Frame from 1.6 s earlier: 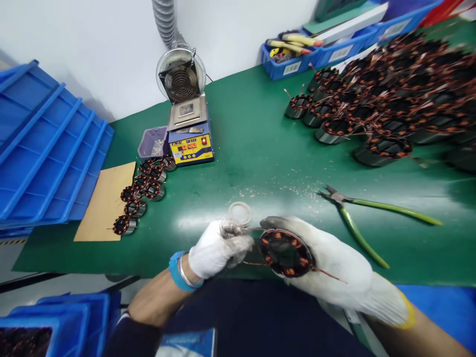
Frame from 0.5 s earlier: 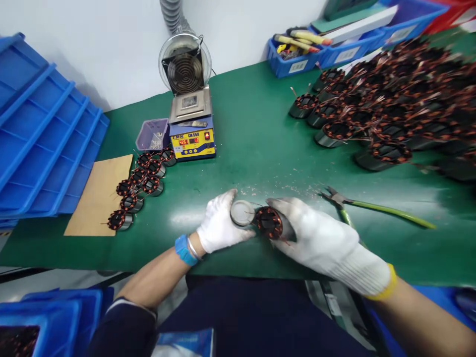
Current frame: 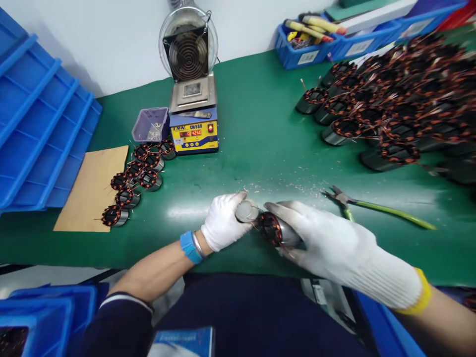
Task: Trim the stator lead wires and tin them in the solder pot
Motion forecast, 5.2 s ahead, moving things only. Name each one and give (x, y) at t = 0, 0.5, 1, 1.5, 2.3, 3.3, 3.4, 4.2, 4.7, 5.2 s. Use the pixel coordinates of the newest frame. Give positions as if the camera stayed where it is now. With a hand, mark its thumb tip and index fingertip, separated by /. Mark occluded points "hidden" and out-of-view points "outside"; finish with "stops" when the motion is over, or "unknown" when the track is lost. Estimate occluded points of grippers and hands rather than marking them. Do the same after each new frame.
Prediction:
copper-wound stator: (277, 230) (278, 222) (273, 220) (270, 218) (282, 208) (258, 100) (250, 82) (198, 41) (188, 63) (222, 37)
small round white flux dish: (246, 211) (253, 216) (251, 215) (250, 213) (248, 213) (233, 200) (231, 198) (224, 194) stops
left hand: (253, 221)/(248, 195) (255, 224)/(256, 203) (252, 223)/(255, 202) (249, 220)/(252, 199) (250, 218)/(249, 197) (235, 212)/(233, 186) (233, 211)/(231, 185) (235, 205)/(214, 169) (229, 196)/(211, 169) (227, 194)/(211, 167)
right hand: (285, 238)/(264, 208) (277, 232)/(273, 205) (284, 227)/(266, 205) (269, 229)/(263, 201) (287, 211)/(280, 191) (258, 95)/(245, 89) (249, 80)/(239, 73) (191, 58)/(201, 34) (176, 77)/(192, 70) (219, 46)/(222, 46)

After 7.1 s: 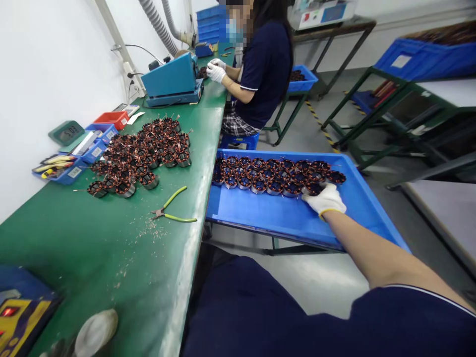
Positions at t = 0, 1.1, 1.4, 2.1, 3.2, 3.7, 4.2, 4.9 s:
copper-wound stator: hidden outside outside (129, 315) hidden hidden (128, 303) (125, 292)
small round white flux dish: (95, 335) (95, 335) (95, 335) (95, 335) (122, 322) (115, 328) stops
right hand: (303, 190)/(323, 187) (150, 291)/(124, 286) (140, 335)/(96, 323) (146, 311)/(108, 308) unknown

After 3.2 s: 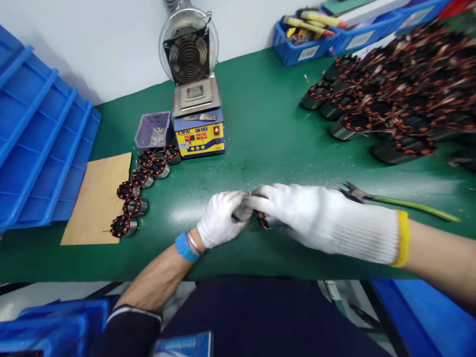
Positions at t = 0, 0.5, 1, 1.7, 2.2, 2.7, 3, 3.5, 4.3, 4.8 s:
copper-wound stator: hidden hidden (275, 216) (274, 206) (273, 204) (272, 201) (276, 176) (184, 54) (194, 48) (191, 64)
small round white flux dish: (242, 209) (242, 208) (242, 208) (241, 208) (240, 207) (239, 207) (238, 202) stops
left hand: (245, 217)/(248, 196) (241, 214)/(247, 193) (239, 217)/(247, 194) (241, 213)/(244, 193) (240, 213)/(242, 192) (241, 210)/(241, 190) (240, 212)/(237, 187) (236, 202)/(215, 171) stops

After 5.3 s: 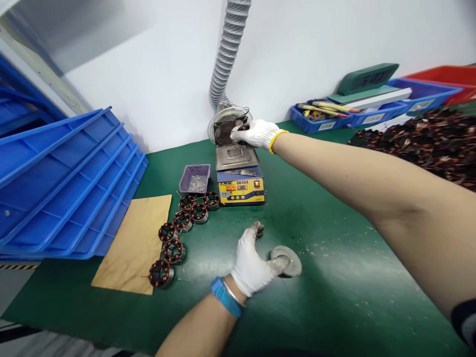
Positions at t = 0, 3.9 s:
left hand: (286, 263)/(259, 224) (190, 270)/(170, 255)

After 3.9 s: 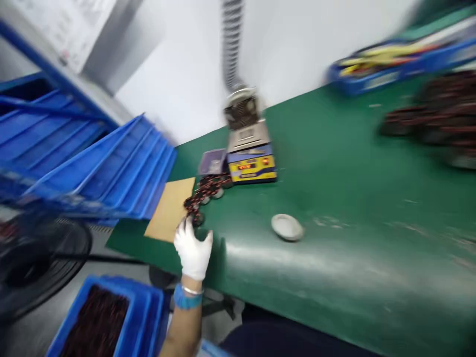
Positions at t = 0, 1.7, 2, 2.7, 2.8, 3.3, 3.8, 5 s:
copper-wound stator: (195, 218) (299, 251) (297, 255) (288, 260) (281, 255) (297, 260) (280, 260) hidden
left hand: (204, 230)/(190, 218) (337, 273)/(302, 236) (329, 276)/(301, 238) unknown

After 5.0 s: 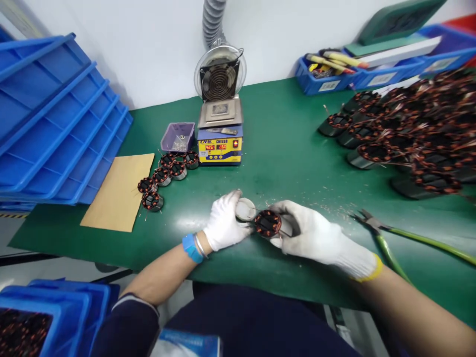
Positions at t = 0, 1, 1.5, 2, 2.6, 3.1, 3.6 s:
copper-wound stator: hidden (279, 222) (281, 222) (287, 219) (271, 207) (283, 160) (230, 80)
small round white flux dish: (245, 209) (252, 216) (251, 218) (251, 217) (249, 217) (248, 213) (247, 211)
left hand: (252, 230)/(243, 194) (250, 227)/(258, 208) (244, 225)/(254, 207) (244, 224)/(254, 206) (246, 221)/(252, 203) (247, 225)/(247, 197) (246, 217)/(232, 185)

